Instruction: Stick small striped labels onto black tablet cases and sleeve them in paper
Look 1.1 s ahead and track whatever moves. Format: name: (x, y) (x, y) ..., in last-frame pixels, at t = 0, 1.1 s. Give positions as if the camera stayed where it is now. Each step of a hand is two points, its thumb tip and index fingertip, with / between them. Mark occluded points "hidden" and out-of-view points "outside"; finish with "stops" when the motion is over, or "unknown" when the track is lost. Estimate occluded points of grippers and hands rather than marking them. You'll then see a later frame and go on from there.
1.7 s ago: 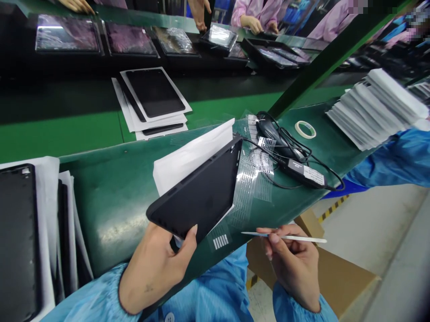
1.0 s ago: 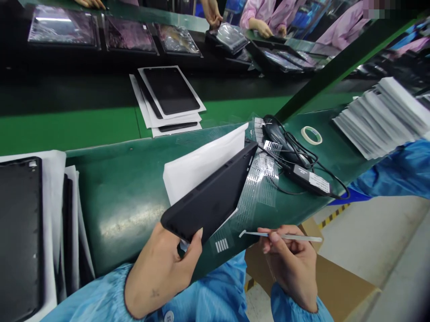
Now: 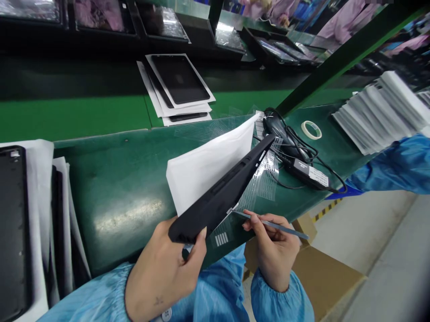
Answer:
metal tweezers: (272, 224) (279, 249)
black tablet case: (222, 194) (243, 206)
white paper sleeve: (205, 167) (216, 184)
left hand: (203, 233)/(198, 244) (202, 241)/(216, 251)
right hand: (254, 217)/(260, 220) (249, 232)/(250, 238)

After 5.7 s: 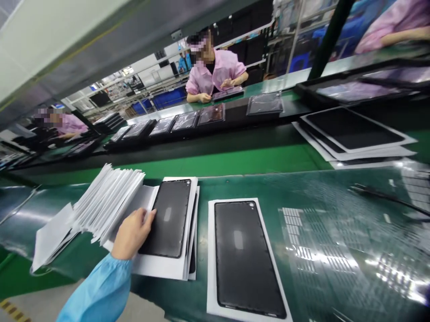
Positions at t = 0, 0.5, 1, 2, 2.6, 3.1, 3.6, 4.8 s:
black tablet case: (167, 217) (154, 227) (293, 221) (351, 257) (355, 257) (364, 264) (398, 313) (406, 309)
white paper sleeve: (161, 267) (147, 279) (248, 211) (321, 227) (320, 224) (315, 237) (309, 258) (308, 252)
left hand: (154, 209)/(149, 219) (151, 220)/(147, 218) (293, 261)/(285, 251) (301, 272)/(290, 277) (303, 273)/(304, 267) (309, 280)/(311, 288) (301, 299)/(307, 290) (298, 292)/(320, 289)

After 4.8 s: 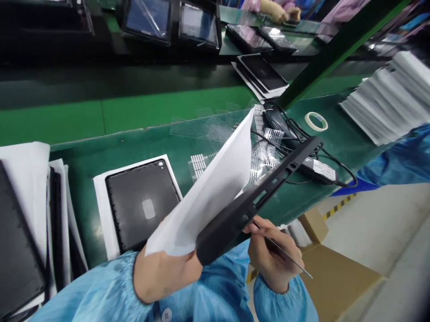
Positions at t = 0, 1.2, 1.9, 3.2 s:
metal tweezers: (284, 252) (279, 242) (275, 244) (283, 254)
black tablet case: (259, 201) (267, 195) (225, 171) (229, 161)
white paper sleeve: (208, 192) (207, 190) (183, 168) (184, 170)
small white label strip: (219, 237) (219, 237) (219, 237) (230, 239)
left hand: (203, 234)/(218, 219) (206, 235)/(207, 222) (196, 222)/(204, 214) (195, 224)/(202, 215)
right hand: (251, 231)/(257, 235) (246, 238)/(253, 242) (256, 237)/(265, 239) (264, 247)/(274, 250)

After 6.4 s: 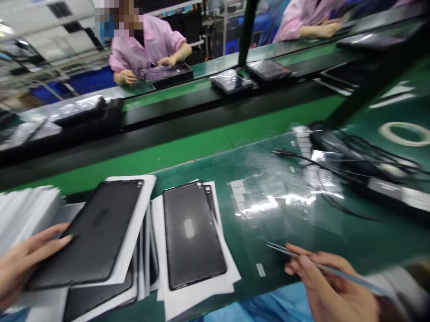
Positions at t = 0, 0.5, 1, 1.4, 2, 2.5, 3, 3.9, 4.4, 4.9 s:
metal tweezers: (326, 269) (286, 229) (313, 280) (312, 280) (308, 276) (312, 282) (335, 262) (322, 257) (317, 255) (318, 252)
black tablet case: hidden (176, 181) (234, 185) (260, 199) (272, 203) (270, 201) (256, 202) (212, 205) (212, 205) (217, 201)
white paper sleeve: hidden (224, 183) (216, 148) (226, 162) (220, 174) (217, 176) (210, 176) (202, 177) (202, 180) (199, 183)
small white label strip: hidden (259, 267) (259, 267) (259, 267) (259, 267) (259, 267) (274, 236) (266, 219) stops
right hand: (297, 260)/(307, 260) (271, 226)/(275, 230) (292, 274)/(296, 277) (291, 275)/(296, 280) (290, 270)/(294, 275) (288, 276)/(292, 280) (312, 248)/(325, 255) (290, 233)/(299, 241) (288, 233)/(295, 240) (290, 233)/(299, 239)

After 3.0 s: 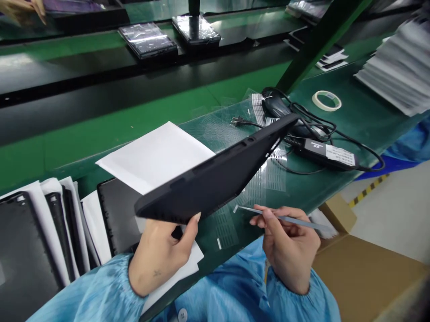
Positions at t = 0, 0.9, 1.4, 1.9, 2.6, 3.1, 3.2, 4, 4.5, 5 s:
metal tweezers: (285, 219) (275, 219) (272, 218) (272, 215) (266, 251) (267, 249) (268, 249) (261, 233) (252, 221) (249, 217)
black tablet case: (215, 179) (166, 190) (166, 190) (172, 185) (212, 175) (217, 175) (219, 175) (194, 168) (205, 167) (208, 167)
white paper sleeve: (155, 157) (147, 157) (146, 162) (142, 167) (148, 171) (145, 177) (146, 177) (122, 199) (127, 197) (129, 197)
small white label strip: (236, 208) (228, 193) (227, 195) (227, 195) (232, 202) (231, 203) (231, 203) (226, 199) (224, 199) (222, 199)
small white label strip: (219, 243) (219, 243) (219, 243) (219, 243) (219, 243) (219, 243) (219, 243) (210, 225) (207, 223) (207, 222)
left hand: (197, 217)/(198, 216) (199, 223)/(196, 226) (199, 223)/(197, 226) (199, 225)/(199, 219) (199, 218)/(195, 224) (201, 222)/(195, 226) (200, 221)/(195, 224) (197, 218)/(185, 241) (197, 221)/(194, 235) (197, 221)/(191, 238)
right hand: (267, 212)/(277, 215) (249, 203)/(257, 209) (247, 203)/(254, 208) (249, 203)/(257, 206) (246, 248)/(252, 250) (248, 245)/(255, 249) (248, 245)/(255, 248) (244, 227)/(252, 230) (233, 218)/(242, 220) (230, 214)/(238, 216)

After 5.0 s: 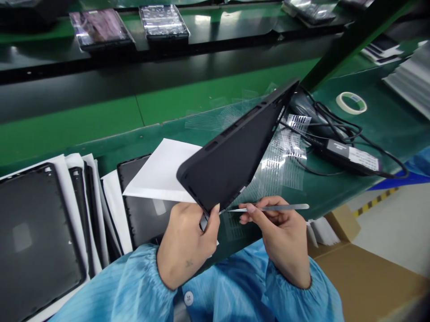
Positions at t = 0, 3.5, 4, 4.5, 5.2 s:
metal tweezers: (269, 208) (279, 217) (260, 190) (256, 180) (256, 177)
black tablet case: (235, 154) (131, 65) stops
white paper sleeve: (159, 174) (134, 96) stops
black tablet case: (37, 235) hidden (218, 119) (244, 81) (202, 137)
white paper sleeve: (74, 206) hidden (161, 102) (168, 97) (120, 150)
right hand: (249, 205)/(257, 208) (268, 219)/(268, 214) (245, 191)/(248, 184) (238, 184)/(245, 181) (244, 181)/(248, 177)

